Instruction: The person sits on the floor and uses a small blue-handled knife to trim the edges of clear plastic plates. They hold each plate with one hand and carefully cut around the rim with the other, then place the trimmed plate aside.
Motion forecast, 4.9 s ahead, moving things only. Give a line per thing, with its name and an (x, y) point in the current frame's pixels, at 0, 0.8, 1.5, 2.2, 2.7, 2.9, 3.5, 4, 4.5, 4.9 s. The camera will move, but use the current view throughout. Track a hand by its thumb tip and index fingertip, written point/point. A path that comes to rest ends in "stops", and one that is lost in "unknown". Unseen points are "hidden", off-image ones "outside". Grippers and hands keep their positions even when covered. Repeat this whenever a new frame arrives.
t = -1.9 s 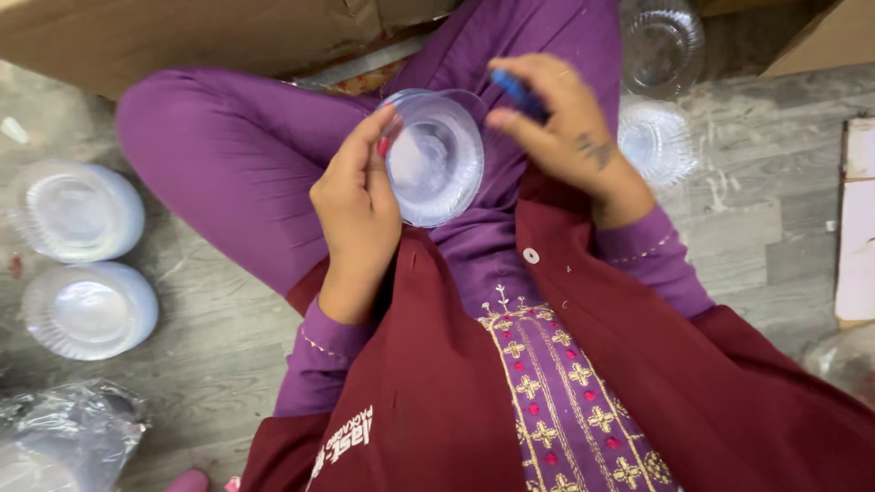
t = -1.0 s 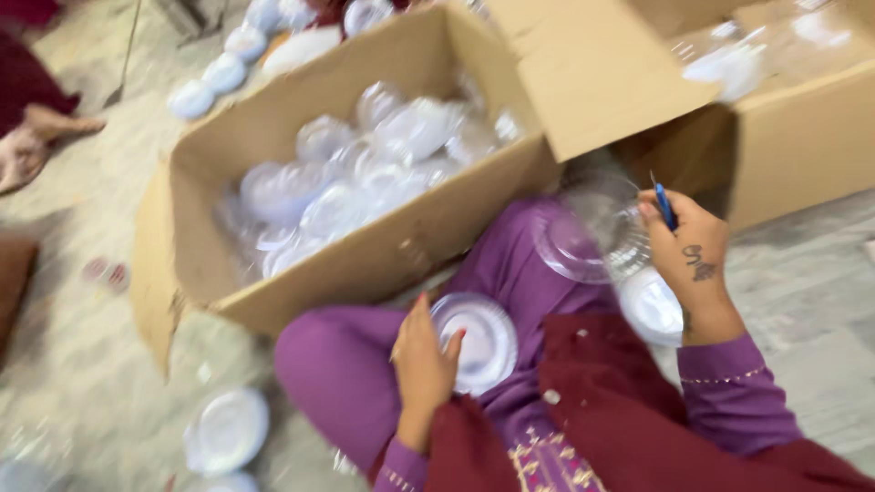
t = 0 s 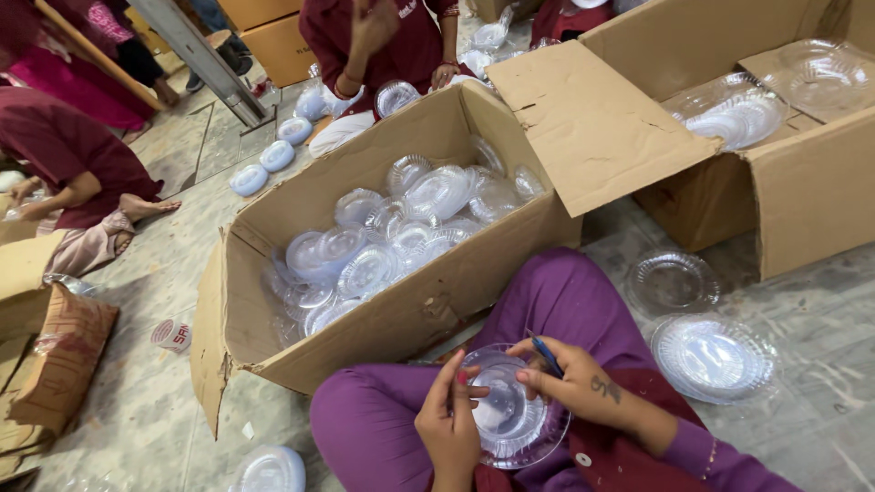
blue-handled utility knife: (545, 355) (587, 331) (746, 325) (756, 311) (605, 313) (559, 353) (563, 377) (564, 364) (580, 341) (594, 348)
clear plastic plate: (509, 406) (519, 357) (707, 367) (704, 356) (704, 356) (704, 356) (704, 356) (704, 356) hidden hidden
clear plastic plate: hidden hidden (496, 406) (496, 406) (496, 406) (496, 406) (495, 417) (502, 397) (515, 375) (525, 379)
left hand: (463, 377)/(460, 352) (475, 388)/(451, 351) (512, 434)/(482, 372) (517, 432)/(486, 375) (505, 419)/(465, 377) (513, 417)/(476, 371) (434, 404)/(429, 390) (411, 407)/(401, 376) (402, 406)/(361, 387) (412, 414)/(359, 393)
right hand: (521, 377)/(510, 357) (553, 333)/(552, 319) (725, 331)/(740, 324) (738, 317)/(753, 312) (588, 317)/(599, 311) (544, 364)/(546, 344) (536, 394)/(527, 372) (533, 372)/(524, 350) (540, 350)/(537, 335) (549, 355)/(547, 337)

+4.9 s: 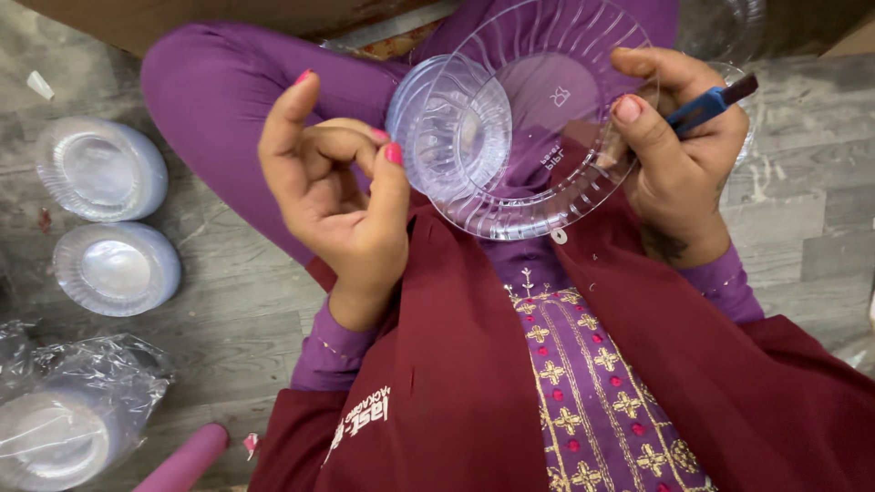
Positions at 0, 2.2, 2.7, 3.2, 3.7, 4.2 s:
blue-handled utility knife: (697, 111) hidden hidden (772, 104) (715, 0) (670, 39)
clear plastic plate: (541, 118) hidden hidden (684, 84) hidden hidden
clear plastic plate: hidden hidden (452, 158) (452, 158) (452, 158) outside
left hand: (395, 139)/(304, 83) (445, 11)/outside (479, 135)/(412, 56) (437, 165)/(387, 115) (460, 116)/(412, 44) outside

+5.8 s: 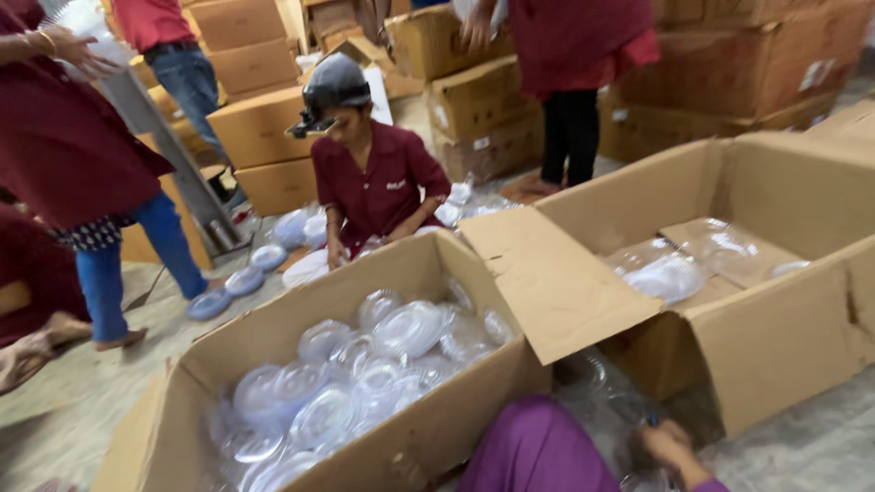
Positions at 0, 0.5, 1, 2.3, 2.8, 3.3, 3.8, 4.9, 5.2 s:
blue-handled utility knife: (652, 421) (707, 472) outside outside outside outside outside outside outside
stack of clear plastic plates: hidden outside (697, 481) outside outside outside stops
left hand: outside/(448, 472) outside outside outside outside outside outside outside outside
right hand: (619, 413)/(634, 432) outside (708, 482)/(691, 466) outside outside outside outside outside outside

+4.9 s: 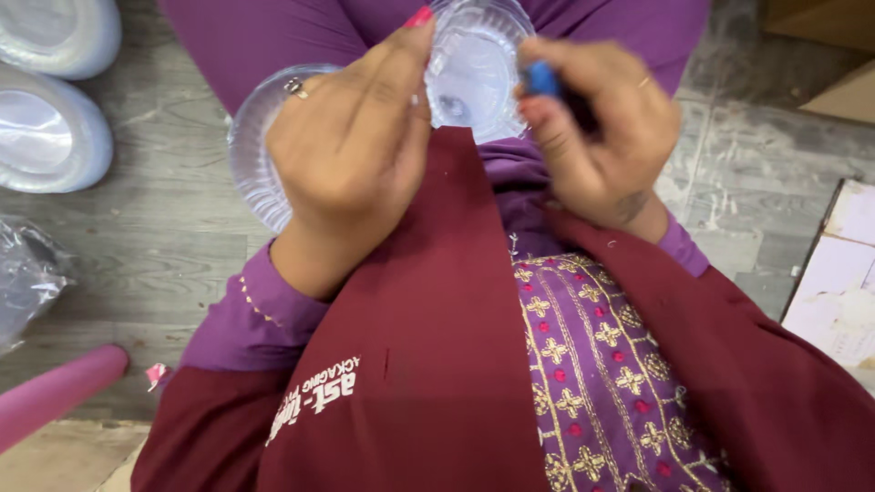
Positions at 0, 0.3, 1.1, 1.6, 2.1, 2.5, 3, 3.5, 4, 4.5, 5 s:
blue-handled utility knife: (544, 82) (525, 105) (524, 89) (697, 18) (818, 272) (782, 146) (568, 113) (568, 103) (646, 58) (576, 14) (503, 81)
clear plastic plate: (458, 61) (506, 46) (520, 12) (542, 36) (577, 84) (592, 68) (551, 60) (566, 61) (526, 108) (487, 74) (504, 111)
clear plastic plate: hidden hidden hidden hidden hidden hidden hidden hidden hidden (327, 163) (376, 125)
left hand: (399, 82)/(415, 25) (420, 74)/(463, 15) (438, 82)/(462, 35) (448, 96)/(463, 66) (470, 115)/(484, 90) (470, 109)/(488, 82) (462, 99)/(477, 60) (463, 107)/(485, 71) (458, 89)/(452, 43) (311, 142)/(249, 91) (325, 111)/(290, 58)
right hand: (529, 95)/(543, 47) (503, 109)/(521, 68) (513, 103)/(533, 54) (663, 14)/outside (717, 187)/(809, 192) (758, 146)/(791, 73) (553, 116)/(581, 95) (558, 104)/(585, 85) (589, 64)/(613, 41) (545, 30)/(578, 4) (481, 114)/(476, 72)

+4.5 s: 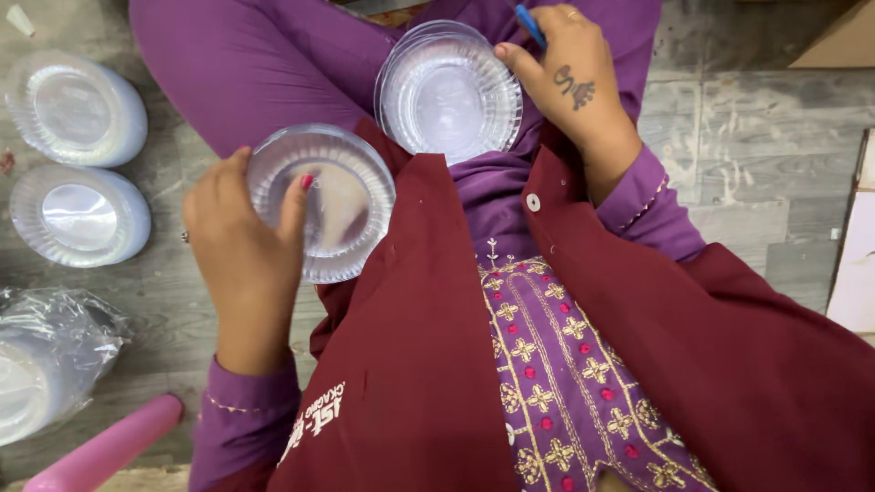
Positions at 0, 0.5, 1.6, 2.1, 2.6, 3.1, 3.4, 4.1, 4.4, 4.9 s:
blue-handled utility knife: (529, 25) (458, 100) (598, 62) (504, 89) (479, 143) (507, 73) (547, 26) (560, 99) (548, 165) (551, 191)
clear plastic plate: (450, 96) (435, 128) stops
clear plastic plate: (321, 200) (348, 160) (457, 0) (418, 53) (417, 81) (426, 96) (469, 88) (440, 175) (443, 199) (458, 213)
left hand: (304, 184)/(245, 150) (300, 156)/(260, 118) (420, 144)/(350, 72) (372, 116)/(368, 60) (376, 132)/(404, 81) (380, 143)/(408, 104) (403, 138)/(414, 103) (384, 109)/(396, 102) (404, 134)/(414, 133) (430, 154)/(441, 152)
right hand: (503, 44)/(529, 15) (444, 133)/(433, 97) (540, 38)/(542, 21) (486, 113)/(474, 75) (487, 145)/(469, 124) (513, 56)/(499, 65) (561, 17)/(531, 30) (573, 113)/(511, 100) (553, 183)/(530, 153) (547, 214)/(530, 166)

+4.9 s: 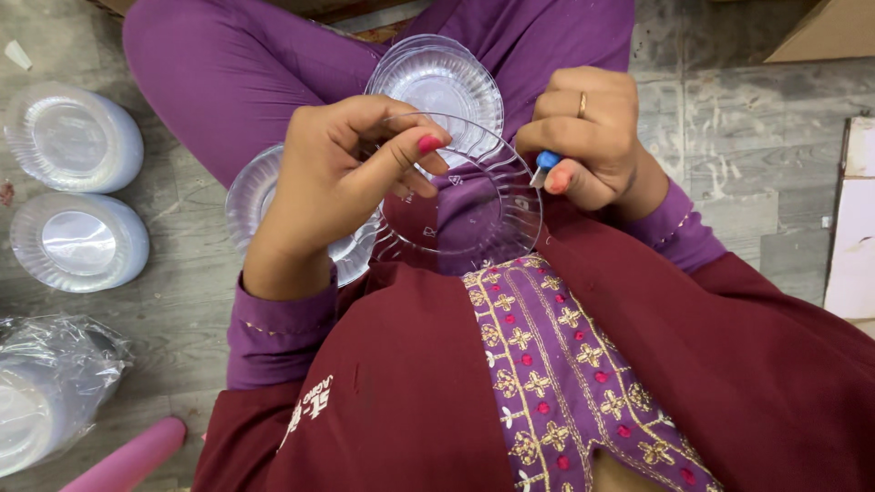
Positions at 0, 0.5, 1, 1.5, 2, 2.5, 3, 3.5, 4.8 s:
blue-handled utility knife: (545, 164) (543, 172) (540, 179) (558, 181) (554, 181) (553, 176) (552, 170) (540, 149) (516, 127)
clear plastic plate: (457, 191) (460, 199) (462, 206) (469, 214) (470, 209) (468, 208) (476, 217) (482, 214) (455, 187)
left hand: (427, 134)/(437, 133) (433, 143)/(441, 143) (446, 155)/(456, 153) (458, 158)/(467, 159) (459, 156)/(465, 158) (462, 153)/(469, 155) (470, 161)/(474, 162) (482, 161)/(486, 162) (484, 138)/(479, 136)
right hand: (543, 183)/(524, 144) (544, 187)/(522, 152) (545, 182)/(518, 151) (591, 182)/(547, 168) (583, 149)/(541, 164) (574, 127)/(545, 152) (571, 127)/(557, 152) (555, 97)/(546, 125) (542, 200)/(520, 118)

